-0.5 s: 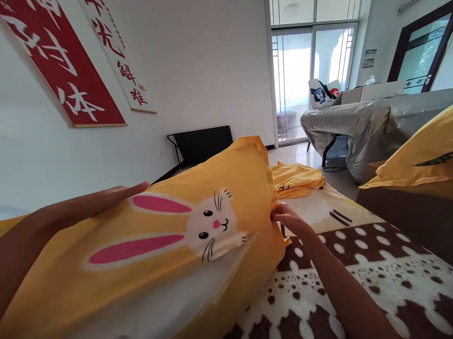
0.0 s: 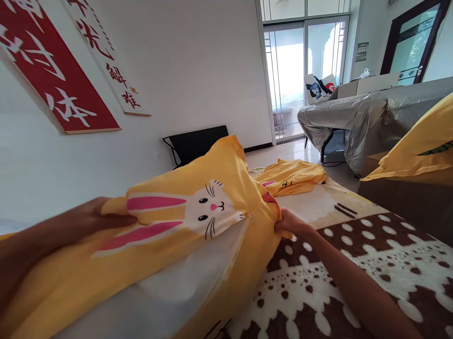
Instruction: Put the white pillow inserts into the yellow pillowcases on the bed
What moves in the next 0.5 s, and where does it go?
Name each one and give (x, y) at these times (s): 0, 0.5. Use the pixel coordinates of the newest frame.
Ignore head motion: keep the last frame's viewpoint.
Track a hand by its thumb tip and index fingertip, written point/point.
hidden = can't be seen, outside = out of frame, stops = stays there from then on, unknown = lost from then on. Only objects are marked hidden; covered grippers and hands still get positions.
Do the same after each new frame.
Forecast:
yellow rabbit-print pillowcase: (159, 250) (142, 266)
white pillow insert: (166, 292) (190, 301)
left hand: (148, 206)/(140, 220) (169, 217)/(157, 221)
right hand: (273, 228)/(268, 224) (237, 274)/(231, 262)

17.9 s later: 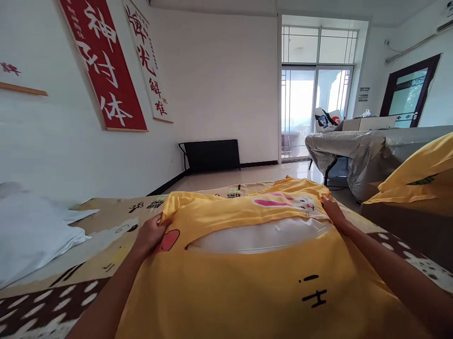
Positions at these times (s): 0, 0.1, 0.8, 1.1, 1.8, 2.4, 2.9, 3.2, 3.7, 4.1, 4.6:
yellow rabbit-print pillowcase: (251, 264) (250, 257) (254, 250) (255, 242) (257, 245) (257, 243) (257, 243) (257, 242) (256, 240) (254, 237) (255, 233)
white pillow insert: (258, 236) (257, 231) (259, 221) stops
left hand: (172, 219)/(171, 218) (168, 212)/(164, 211) (260, 227)/(260, 232) (255, 230)/(254, 235) (253, 227)/(253, 230) (245, 222)/(247, 219) (242, 220)/(247, 214) (240, 219)/(246, 214) (241, 219)/(247, 216) (241, 221)/(247, 218) (241, 220)/(247, 220)
right hand: (318, 204)/(318, 199) (318, 199)/(320, 192) (265, 224)/(264, 227) (274, 223)/(274, 227) (270, 224)/(276, 230) (270, 225)/(276, 230) (270, 225)/(277, 231) (269, 226)/(276, 230) (270, 226)/(276, 231) (270, 227)/(275, 231) (273, 221)/(277, 225)

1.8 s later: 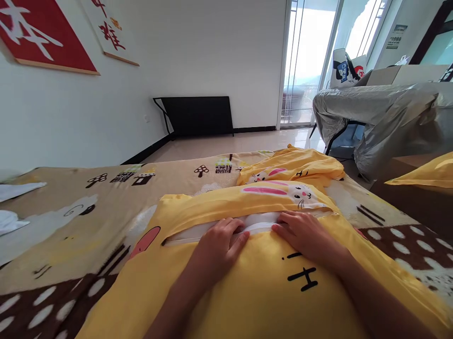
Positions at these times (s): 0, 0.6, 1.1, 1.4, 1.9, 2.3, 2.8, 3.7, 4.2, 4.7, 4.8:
white pillow insert: (255, 224) (252, 222) (252, 223) (250, 223) (251, 225) (252, 231) (255, 233) (259, 239) (271, 246) stops
left hand: (246, 232)/(246, 232) (233, 223)/(236, 215) (228, 221)/(236, 208) (224, 222)/(235, 209) (224, 228)/(236, 217) (223, 237)/(236, 228) (223, 237)/(236, 235) (221, 241)/(234, 240) (233, 241)/(234, 234) (228, 236)/(231, 249) (227, 237)/(229, 253)
right hand: (274, 225)/(281, 232) (272, 226)/(281, 230) (272, 226)/(282, 232) (272, 227)/(281, 232) (273, 228)/(281, 233) (273, 230)/(280, 234) (280, 226)/(285, 232) (293, 214)/(284, 217) (296, 224)/(302, 240) (290, 229)/(297, 244) (290, 226)/(297, 241)

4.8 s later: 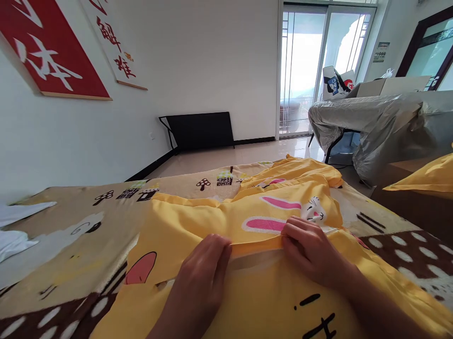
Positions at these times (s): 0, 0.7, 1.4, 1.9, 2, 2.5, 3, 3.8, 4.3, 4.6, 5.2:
yellow rabbit-print pillowcase: (248, 268) (250, 268) (249, 268) (249, 268) (249, 268) (250, 267) (249, 267) (250, 269) (250, 268) (247, 271) (205, 305)
left hand: (227, 248)/(229, 263) (231, 252)/(227, 273) (232, 251)/(228, 271) (232, 250)/(228, 271) (232, 250)/(227, 271) (222, 240)/(216, 264) (223, 240)/(216, 264) (223, 240)/(216, 264) (227, 242)/(222, 263) (199, 253)/(197, 261) (161, 264)/(158, 273)
right hand: (286, 236)/(293, 251) (323, 222)/(314, 227) (333, 222)/(331, 225) (332, 221)/(332, 226) (337, 220)/(337, 227) (339, 208)/(342, 220) (338, 214)/(339, 222) (340, 221)/(339, 228) (290, 228)/(287, 238) (301, 225)/(299, 234) (247, 265)/(235, 263)

